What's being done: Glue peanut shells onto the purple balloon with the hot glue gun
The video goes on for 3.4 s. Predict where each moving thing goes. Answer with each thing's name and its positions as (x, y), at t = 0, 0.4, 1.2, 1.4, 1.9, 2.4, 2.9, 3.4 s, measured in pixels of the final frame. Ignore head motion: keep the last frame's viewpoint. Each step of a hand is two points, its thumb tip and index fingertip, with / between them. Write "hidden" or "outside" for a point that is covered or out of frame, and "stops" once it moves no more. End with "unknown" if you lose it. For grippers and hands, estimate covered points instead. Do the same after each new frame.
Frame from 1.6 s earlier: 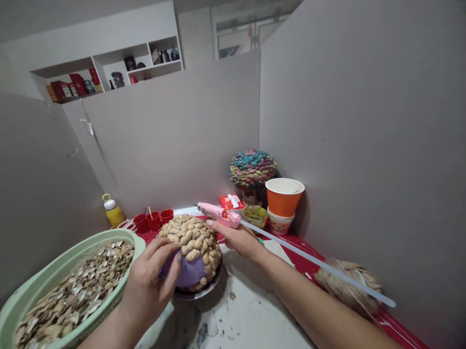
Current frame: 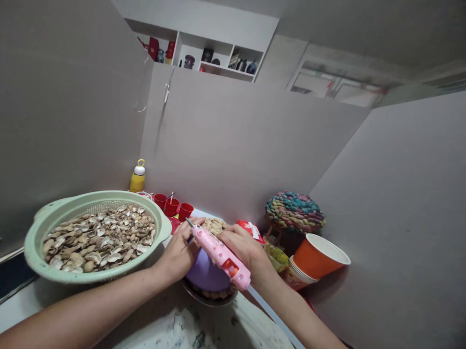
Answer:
pink hot glue gun: (221, 255) (226, 255) (224, 254) (229, 254) (263, 239) (261, 241) (261, 241) (270, 234)
purple balloon covered with peanut shells: (209, 262) (210, 261) (210, 261) (211, 260) (216, 258) (219, 256) (219, 256) (218, 252)
left hand: (207, 233)/(210, 221) (208, 235)/(209, 223) (206, 231)/(212, 223) (205, 232)/(211, 223) (212, 243)/(206, 219) (213, 242)/(207, 217) (210, 240)/(207, 217) (199, 225)/(194, 211)
right hand: (216, 246)/(213, 232) (217, 250)/(213, 240) (215, 245)/(218, 247) (213, 244)/(216, 250) (241, 241)/(244, 242) (244, 242)/(242, 247) (245, 243)/(241, 245) (252, 232)/(246, 232)

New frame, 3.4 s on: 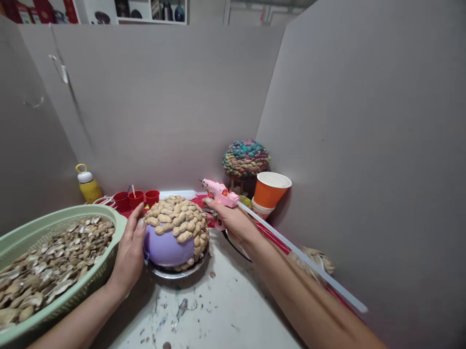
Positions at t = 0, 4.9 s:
purple balloon covered with peanut shells: (175, 234) (185, 237)
left hand: (143, 219)/(143, 204) (169, 233)/(167, 232)

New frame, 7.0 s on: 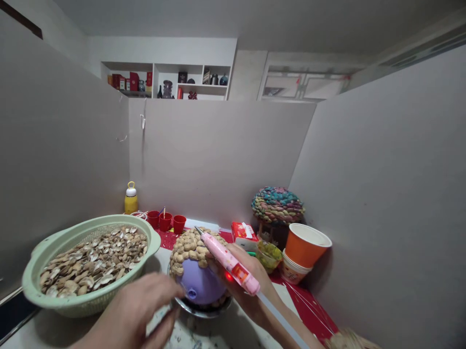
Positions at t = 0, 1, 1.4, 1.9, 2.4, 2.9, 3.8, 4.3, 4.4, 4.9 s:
pink hot glue gun: (229, 262) (238, 255) (229, 263) (225, 267) (237, 255) (261, 245) (266, 329) (265, 334) (263, 327) (259, 341)
peanut shell piece: hidden hidden hidden hidden hidden (228, 263) outside (181, 321) (179, 310) (203, 327)
left hand: (177, 318)/(193, 310) (200, 264)/(205, 268) (204, 264)/(214, 269) (202, 255)/(205, 253) (202, 271)/(196, 267) (202, 277)/(189, 261) outside/(173, 348) (177, 326)/(175, 318) (172, 315)/(169, 307) (205, 327)/(203, 327)
right hand: (213, 261)/(221, 272) (220, 259)/(226, 263) (218, 264)/(220, 264) (216, 265)/(217, 267) (225, 249)/(227, 252) (234, 257)/(226, 257) (219, 336)/(215, 346) (217, 330)/(209, 331) (217, 327)/(210, 316) (216, 342)/(214, 336)

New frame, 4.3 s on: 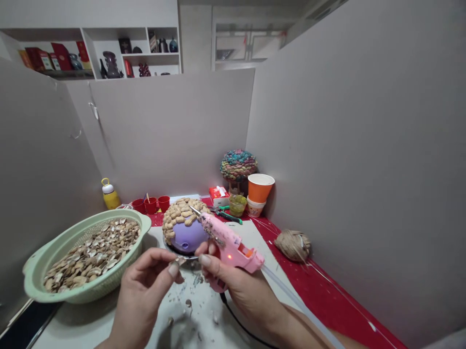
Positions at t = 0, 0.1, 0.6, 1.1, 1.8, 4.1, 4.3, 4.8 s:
pink hot glue gun: (231, 244) (231, 243) (230, 252) (232, 244) (229, 242) (226, 236) (226, 244) (222, 246)
peanut shell piece: (179, 261) (177, 257) (196, 259) (206, 259) (203, 255) (179, 230) stops
left hand: (177, 264)/(175, 262) (172, 260)/(170, 258) (196, 259)/(196, 260) (209, 265)/(204, 260) (202, 256)/(197, 256) (178, 228)/(175, 226) (179, 230)/(177, 228) (182, 232)/(179, 230)
right hand: (202, 254)/(199, 259) (203, 254)/(199, 252) (204, 263)/(204, 262) (209, 250)/(212, 264) (212, 254)/(210, 264) (215, 249)/(216, 250) (213, 252)/(213, 252) (211, 253)/(214, 254)

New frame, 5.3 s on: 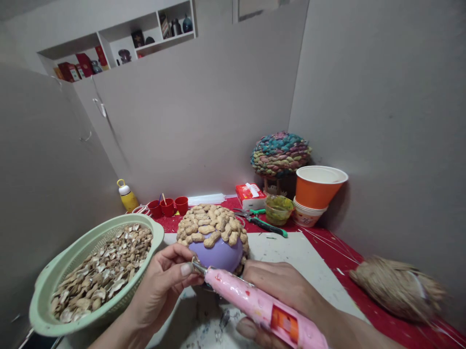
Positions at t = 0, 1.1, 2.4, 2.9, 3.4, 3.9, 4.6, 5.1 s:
pink hot glue gun: (258, 306) (258, 303) (258, 302) (259, 303) (261, 303) (262, 303) (269, 298) (263, 281)
peanut shell piece: (196, 265) (197, 266) (195, 264) (194, 263) (192, 261) (190, 260) (188, 262) (237, 331)
left hand: (194, 267)/(191, 259) (195, 267)/(191, 262) (194, 267)/(189, 260) (191, 264)/(187, 258) (188, 263)/(185, 257) (186, 263)/(182, 256) (183, 264)/(180, 257) (231, 330)/(235, 321)
right hand: (241, 323)/(250, 308) (237, 316)/(240, 299) (234, 314)/(242, 299) (235, 314)/(245, 301) (236, 307)/(253, 303) (237, 293)/(256, 304) (239, 300)/(250, 301) (250, 274)/(268, 291)

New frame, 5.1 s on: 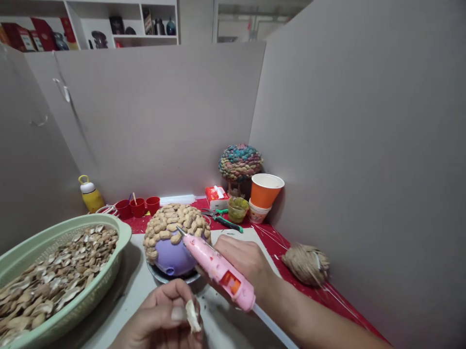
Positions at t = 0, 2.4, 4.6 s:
pink hot glue gun: (218, 269) (223, 244) (229, 237)
left hand: (188, 314)/(193, 306) (237, 284)/(257, 308) (242, 283)/(253, 313)
right hand: (208, 264)/(222, 276) (222, 238)/(222, 239) (229, 232)/(225, 232)

